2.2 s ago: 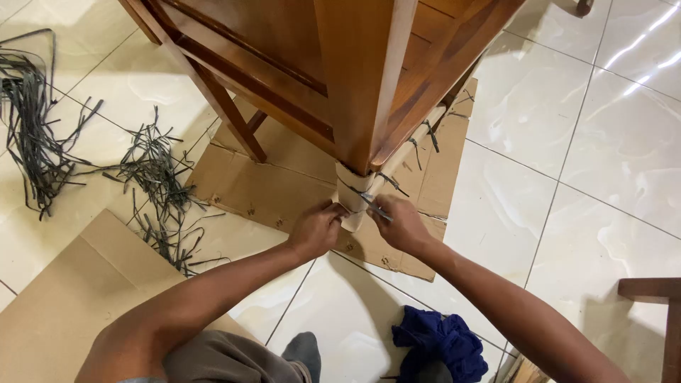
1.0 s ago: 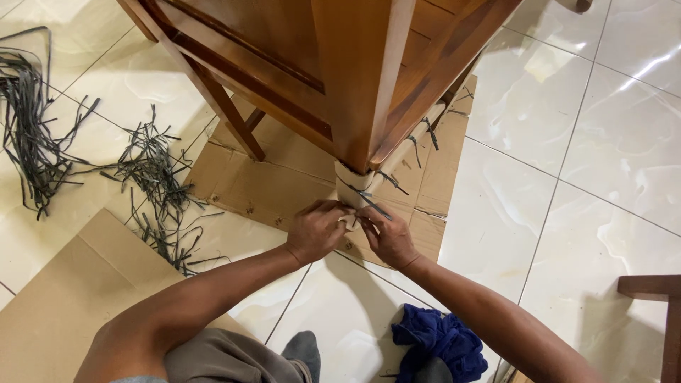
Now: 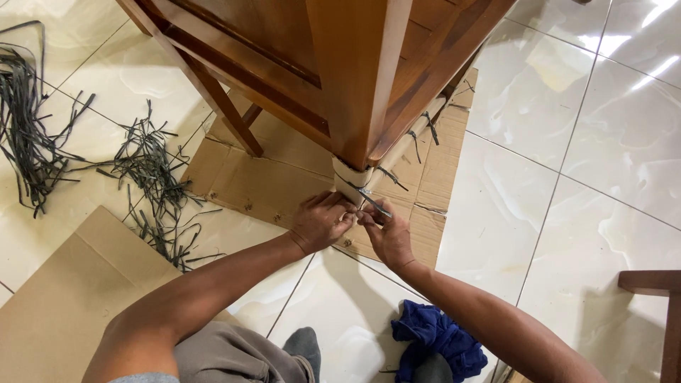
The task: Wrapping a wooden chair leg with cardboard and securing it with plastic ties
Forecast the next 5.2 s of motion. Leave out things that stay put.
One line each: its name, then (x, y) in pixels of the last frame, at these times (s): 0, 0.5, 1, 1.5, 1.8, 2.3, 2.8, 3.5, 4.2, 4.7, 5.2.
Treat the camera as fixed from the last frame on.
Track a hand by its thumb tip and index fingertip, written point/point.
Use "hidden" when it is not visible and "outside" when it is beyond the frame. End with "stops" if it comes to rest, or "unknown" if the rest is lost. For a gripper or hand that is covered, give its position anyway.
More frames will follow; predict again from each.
large flat cardboard sheet: (77, 296) (77, 296) (77, 296) (77, 296) (77, 296) (77, 296) (77, 296) (77, 296) (77, 296) (77, 296) (63, 373)
left hand: (351, 209)/(351, 212) (350, 211)/(349, 211) (350, 210)/(349, 209) (350, 213)/(348, 212) (352, 212)/(350, 211) (352, 211)/(348, 211) (351, 209)/(345, 211) (345, 212)/(342, 211) (339, 208)/(339, 205) (308, 255)/(307, 251) (229, 299)/(221, 297)
right hand: (358, 214)/(363, 212) (362, 215)/(359, 212) (360, 218)/(354, 213) (353, 217)/(354, 210) (354, 215)/(354, 210) (353, 216)/(357, 209) (369, 216)/(375, 208) (374, 216)/(374, 212) (391, 211)/(392, 209) (336, 245)/(336, 239) (300, 271)/(297, 263)

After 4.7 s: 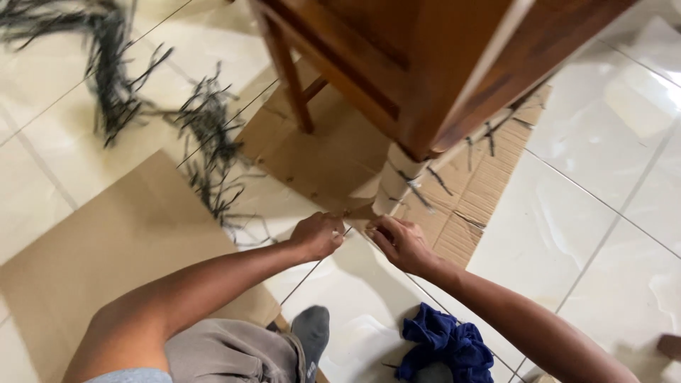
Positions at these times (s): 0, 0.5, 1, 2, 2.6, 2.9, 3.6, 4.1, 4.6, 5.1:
large flat cardboard sheet: (128, 261) (122, 285) (108, 274) (121, 277) (116, 300) (115, 292) (110, 273) (110, 261) (131, 270) (131, 270)
tangled pile of short black ties: (211, 138) (211, 138) (211, 138) (211, 138) (211, 138) (211, 138) (211, 123) (231, 129) (236, 154) (244, 152)
left hand: (339, 239)/(338, 235) (256, 264)/(249, 260) (235, 250)/(235, 240) (250, 276)/(257, 264) (234, 285)/(237, 284) (237, 285)/(243, 273) (235, 270)/(230, 267) (234, 274)/(226, 256) (232, 290)/(231, 259) (242, 296)/(241, 268)
right hand: (372, 234)/(373, 229) (328, 253)/(326, 245) (336, 245)/(335, 236) (276, 274)/(276, 266) (295, 275)/(278, 267) (284, 261)/(282, 265) (220, 238)/(207, 226) (231, 194)/(224, 173) (261, 202)/(260, 185) (248, 233)/(250, 232)

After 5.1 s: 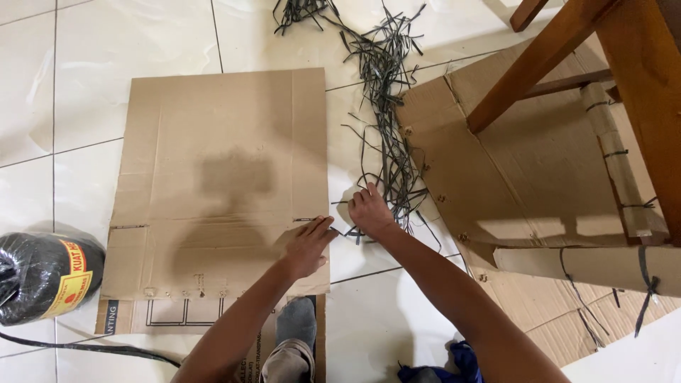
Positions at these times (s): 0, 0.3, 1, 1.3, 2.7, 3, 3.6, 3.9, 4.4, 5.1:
black plastic tie: (362, 189) (358, 194) (427, 186) (479, 189) (550, 288) (541, 283) (523, 277) (521, 274) (523, 277) (513, 287)
left hand: (323, 259)/(335, 233) (332, 254)/(340, 232) (422, 191)/(427, 195) (470, 204)/(471, 204) (528, 269)/(543, 248) (533, 270)/(560, 263) (531, 258)/(564, 263) (528, 250)/(532, 254) (506, 264)/(517, 261) (518, 285)/(513, 280)
right hand: (355, 202)/(357, 203) (358, 195)/(354, 195) (453, 177)/(448, 170) (498, 205)/(475, 202) (597, 304)/(586, 304) (583, 280)/(573, 279) (561, 279)/(549, 269) (549, 266)/(540, 272) (538, 293)/(535, 293) (506, 301)/(503, 304)

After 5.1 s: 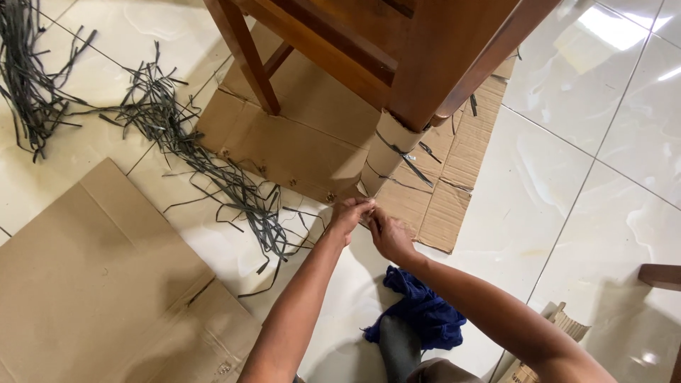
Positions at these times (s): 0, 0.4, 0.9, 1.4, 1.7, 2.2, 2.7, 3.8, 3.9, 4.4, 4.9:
black plastic tie: (369, 206) (369, 208) (366, 198) (368, 200) (367, 199) (366, 201) (367, 199) (368, 199) (368, 199) (368, 199) (369, 192)
left hand: (374, 201)/(371, 201) (374, 204)/(371, 203) (368, 211)/(372, 207) (363, 212)/(365, 207) (364, 207)/(368, 202) (356, 197)/(361, 201) (363, 198)/(361, 198) (366, 201)/(362, 197) (367, 202)/(364, 199) (359, 199)/(356, 199) (353, 194)/(355, 195)
right hand: (367, 221)/(369, 225) (362, 256)/(368, 257) (370, 200)/(369, 194) (372, 202)/(369, 200) (372, 204)/(371, 200) (371, 203)/(371, 200) (372, 202)/(372, 201) (372, 209)/(370, 202) (373, 208)/(370, 202) (380, 202)/(377, 198) (383, 192)/(384, 190)

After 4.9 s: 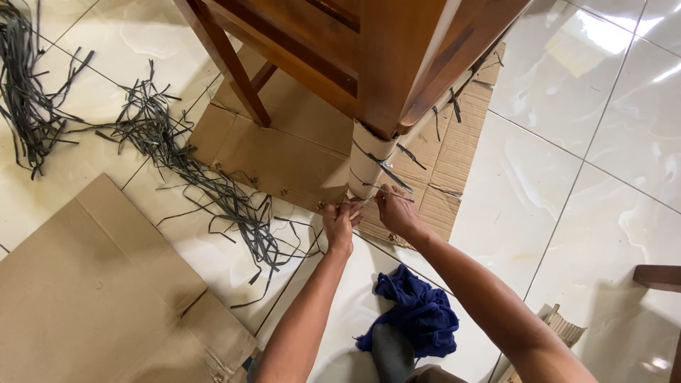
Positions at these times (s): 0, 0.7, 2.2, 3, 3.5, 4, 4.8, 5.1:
left hand: (347, 203)/(350, 203) (349, 202)/(349, 204) (363, 201)/(362, 206) (366, 202)/(364, 205) (364, 201)/(363, 204) (364, 201)/(363, 206) (362, 199)/(359, 208) (358, 199)/(360, 202)
right hand: (379, 200)/(380, 198) (378, 199)/(377, 199) (367, 205)/(366, 203) (370, 200)/(372, 197) (366, 207)/(365, 203) (369, 206)/(367, 201) (373, 205)/(373, 204) (376, 207)/(377, 209)

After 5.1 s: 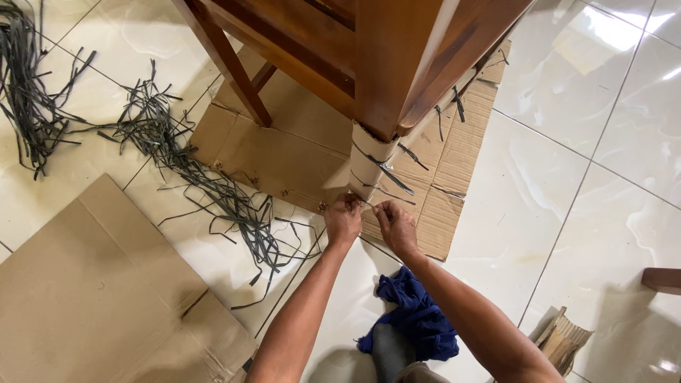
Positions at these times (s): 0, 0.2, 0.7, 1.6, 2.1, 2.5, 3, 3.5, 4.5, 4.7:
wooden chair: (362, 50) (362, 50) (362, 50) (362, 50) (362, 50) (362, 50) (362, 50) (360, 14) outside (373, 1)
tangled pile of short black ties: (187, 163) (187, 163) (187, 163) (187, 163) (187, 163) (198, 164) (172, 165) (142, 147) stops
black plastic tie: (365, 204) (364, 204) (364, 203) (351, 209) stops
left hand: (357, 202)/(358, 205) (357, 204)/(358, 205) (352, 198)/(352, 198) (232, 86)/(227, 77) (248, 132)/(254, 138) (295, 266)/(315, 235) (235, 242)/(235, 215) (219, 56)/(172, 30) (220, 59)/(193, 54) (218, 73)/(191, 61)
right hand: (374, 211)/(376, 212) (375, 212)/(376, 215) (377, 217)/(380, 220) (378, 158)/(417, 131) (366, 111)/(440, 35) (387, 101)/(415, 57) (382, 109)/(411, 70) (398, 115)/(428, 74) (434, 115)/(447, 83) (446, 125)/(461, 103)

